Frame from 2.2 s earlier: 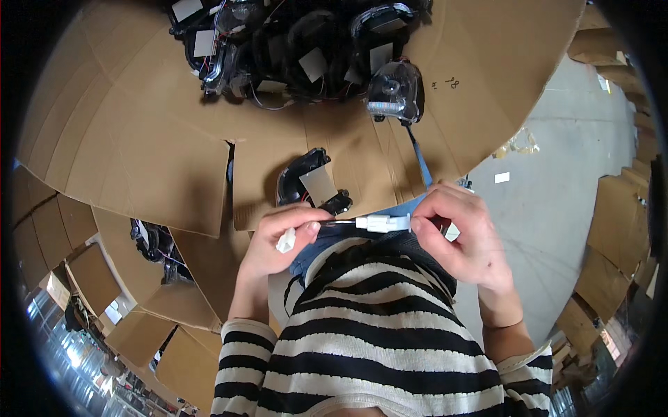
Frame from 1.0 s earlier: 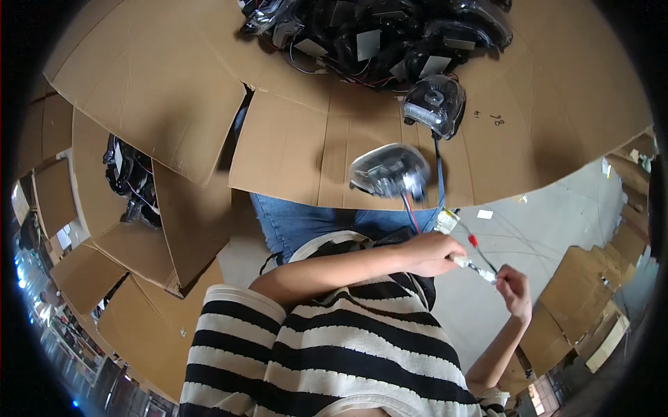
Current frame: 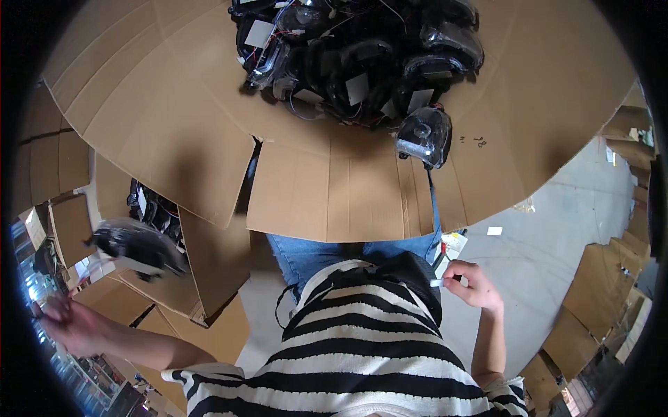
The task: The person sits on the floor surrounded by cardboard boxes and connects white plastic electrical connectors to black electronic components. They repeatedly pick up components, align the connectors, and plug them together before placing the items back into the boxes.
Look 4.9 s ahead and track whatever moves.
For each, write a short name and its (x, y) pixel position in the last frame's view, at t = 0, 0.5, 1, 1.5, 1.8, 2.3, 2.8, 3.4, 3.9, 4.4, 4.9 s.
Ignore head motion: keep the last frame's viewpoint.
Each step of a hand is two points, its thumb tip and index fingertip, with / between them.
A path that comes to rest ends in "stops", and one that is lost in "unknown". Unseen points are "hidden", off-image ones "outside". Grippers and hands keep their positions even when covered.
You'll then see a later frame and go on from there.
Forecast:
black lamp unit with clear lens and wires: (138, 248) (137, 202) hidden hidden hidden hidden hidden hidden hidden hidden hidden
black lamp unit with clear lens and wires: (303, 99) (303, 99) (303, 99) (294, 94) (283, 101) (303, 164) (295, 151) (369, 142) (363, 191) (367, 191) (366, 187)
white test connector on thin wires: (436, 283) (415, 282) (417, 275) (413, 274) (408, 272) (405, 281) (403, 287) (408, 295) (408, 272) (413, 243) (446, 260)
left hand: (47, 314)/(49, 305) (285, 175)/(285, 167) (310, 112)/(290, 105) (304, 106)/(296, 111) (298, 127)/(295, 128) (278, 148)/(281, 144) (287, 187)/(295, 188) (372, 197)/(366, 193) (381, 227)/(400, 190) (373, 234)/(404, 196) (364, 230)/(383, 220)
right hand: (446, 283)/(446, 283) (426, 282)/(427, 282) (427, 276)/(425, 275) (422, 273)/(421, 273) (419, 272)/(419, 272) (416, 282)/(416, 280) (414, 288)/(415, 286) (419, 294)/(420, 294) (421, 276)/(424, 273) (425, 251)/(429, 251) (458, 263)/(459, 263)

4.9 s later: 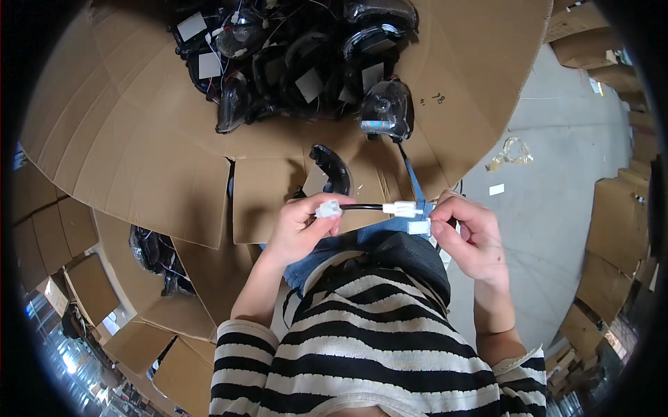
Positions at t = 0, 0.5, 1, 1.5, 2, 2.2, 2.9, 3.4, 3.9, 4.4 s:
black lamp unit with clear lens and wires: (326, 173) (335, 182) (312, 184) (311, 182) (141, 266) (130, 271) hidden hidden hidden hidden
black lamp unit with clear lens and wires: (386, 109) (386, 109) (386, 109) (386, 109) (386, 109) (386, 109) (388, 123) (318, 144) (318, 147) (339, 178)
white test connector on thin wires: (419, 227) (415, 231) (407, 204) (393, 190) (400, 261) (395, 261) (415, 256) (414, 242) (410, 248) (402, 241)
left hand: (332, 216)/(349, 202) (333, 218)/(345, 215) (328, 210)/(337, 207) (322, 202)/(332, 200) (67, 329)/(64, 316) (81, 293)/(79, 297) (408, 93)/(398, 79) (365, 166)/(355, 145) (365, 172)/(360, 168) (377, 242)/(395, 215)
right hand: (433, 228)/(434, 228) (431, 231)/(433, 231) (424, 204)/(429, 203) (407, 190)/(412, 191) (418, 262)/(416, 259) (410, 261)/(409, 258) (428, 258)/(426, 256) (427, 245)/(427, 241) (424, 249)/(424, 248) (417, 243)/(416, 239)

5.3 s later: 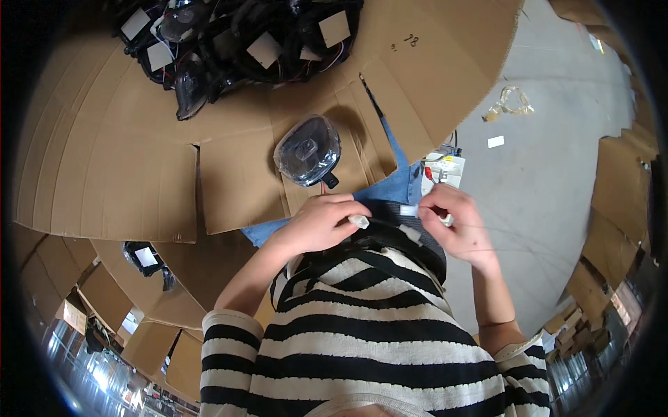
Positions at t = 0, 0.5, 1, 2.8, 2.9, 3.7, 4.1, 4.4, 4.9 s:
black lamp unit with clear lens and wires: (330, 23) (330, 23) (330, 23) (330, 23) (330, 23) (322, 46) (330, 71) (298, 115) (284, 161)
white test connector on thin wires: (408, 211) (418, 250) (408, 238) (396, 215) (395, 216) (413, 213) (409, 213) (405, 220) (390, 231)
left hand: (356, 224)/(366, 211) (365, 229)/(370, 225) (359, 233)/(361, 234) (160, 214)/(154, 201) (212, 179)/(207, 160) (329, 76)/(331, 72) (292, 89)/(302, 87) (292, 141)/(299, 137) (305, 214)/(304, 206)
right hand: (424, 216)/(424, 214) (435, 248)/(433, 248) (425, 239)/(427, 237) (411, 221)/(412, 221) (410, 222)/(411, 222) (423, 219)/(424, 221) (421, 220)/(422, 221) (416, 226)/(417, 227) (404, 234)/(404, 234)

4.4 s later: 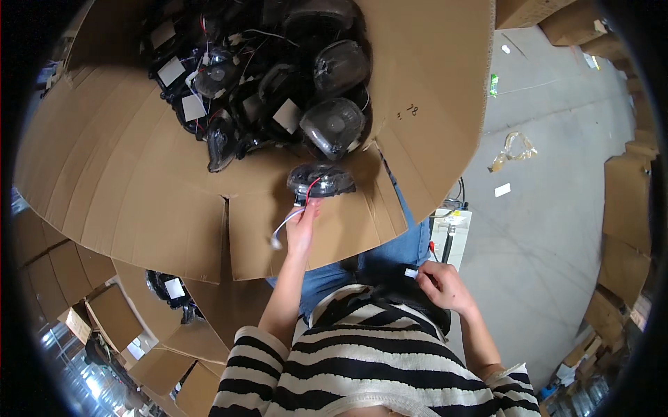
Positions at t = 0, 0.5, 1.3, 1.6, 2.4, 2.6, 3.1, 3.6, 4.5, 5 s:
black lamp unit with clear lens and wires: (320, 181) (310, 220) (321, 232) (323, 233) (320, 227) (322, 223) (325, 223) (323, 224) (321, 222) (319, 221)
white test connector on thin wires: (411, 273) (398, 283) (391, 295) (388, 290) (394, 286) (381, 288) (374, 281) (400, 277) (398, 282) (392, 279)
left hand: (314, 202)/(320, 199) (324, 267)/(323, 261) (360, 282)/(364, 283) (359, 291)/(361, 295) (348, 281)/(350, 285) (348, 284)/(348, 287) (356, 285)/(357, 287) (350, 273)/(356, 276) (352, 277)/(355, 285) (346, 272)/(352, 278)
right hand: (421, 278)/(422, 279) (410, 285)/(411, 285) (402, 298)/(404, 296) (399, 293)/(400, 292) (401, 289)/(403, 290) (393, 290)/(394, 290) (387, 285)/(389, 283) (413, 280)/(413, 280) (411, 285)/(414, 283) (404, 281)/(406, 280)

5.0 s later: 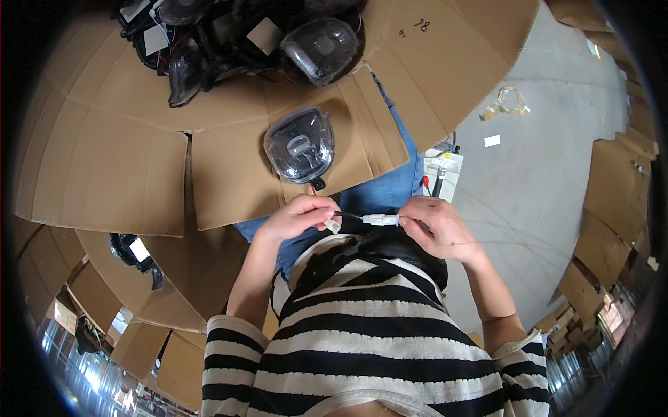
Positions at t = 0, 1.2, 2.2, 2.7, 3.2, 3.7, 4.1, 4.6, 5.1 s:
black lamp unit with clear lens and wires: (300, 146) (230, 170) hidden hidden hidden hidden hidden hidden hidden
white test connector on thin wires: (390, 220) (381, 174) (399, 153) (477, 149) hidden hidden hidden hidden hidden
large open cardboard box of lamp units: (242, 29) (242, 29) (242, 29) outside outside outside outside outside outside
left hand: (332, 212)/(339, 220) (216, 202)/(235, 196) (115, 189)/(121, 182) (147, 189)/(149, 181) (151, 183)/(154, 177) (154, 176)/(154, 183) (41, 150)/(45, 156) unknown
right hand: (405, 222)/(407, 221) (395, 177)/(393, 172) (406, 153)/(405, 151) (479, 153)/(473, 155) (457, 103)/(454, 93) (442, 73)/(452, 79) unknown

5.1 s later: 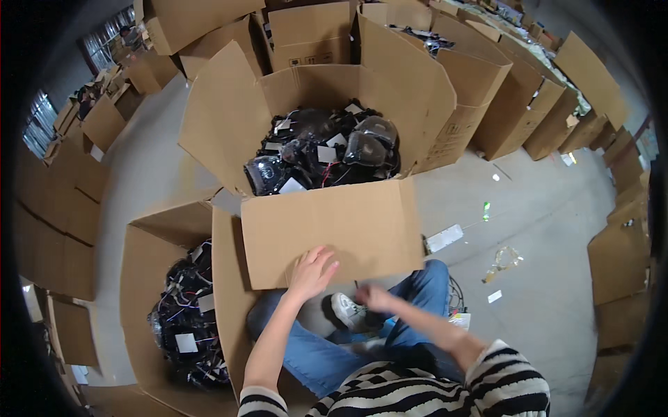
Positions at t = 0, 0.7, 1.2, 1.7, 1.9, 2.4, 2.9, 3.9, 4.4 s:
large open cardboard box of lamp units: (324, 167) (337, 140) (346, 123) (340, 127) (337, 134) (347, 126) (317, 126) (299, 133) (289, 155)
left hand: (339, 266)/(332, 252) (355, 223)/(355, 220) (354, 147)/(357, 149) (422, 147)/(414, 119) (412, 167)/(407, 143) (403, 182)/(396, 164) (402, 201)/(401, 192) (418, 194)/(414, 192) (236, 198)/(234, 203)
right hand: (364, 297)/(366, 298) (447, 153)/(439, 151) (396, 120)/(390, 117) (389, 219)/(387, 212) (380, 216)/(380, 209) (400, 110)/(402, 101) (372, 109)/(375, 108) (389, 151)/(393, 140) (414, 162)/(421, 163)

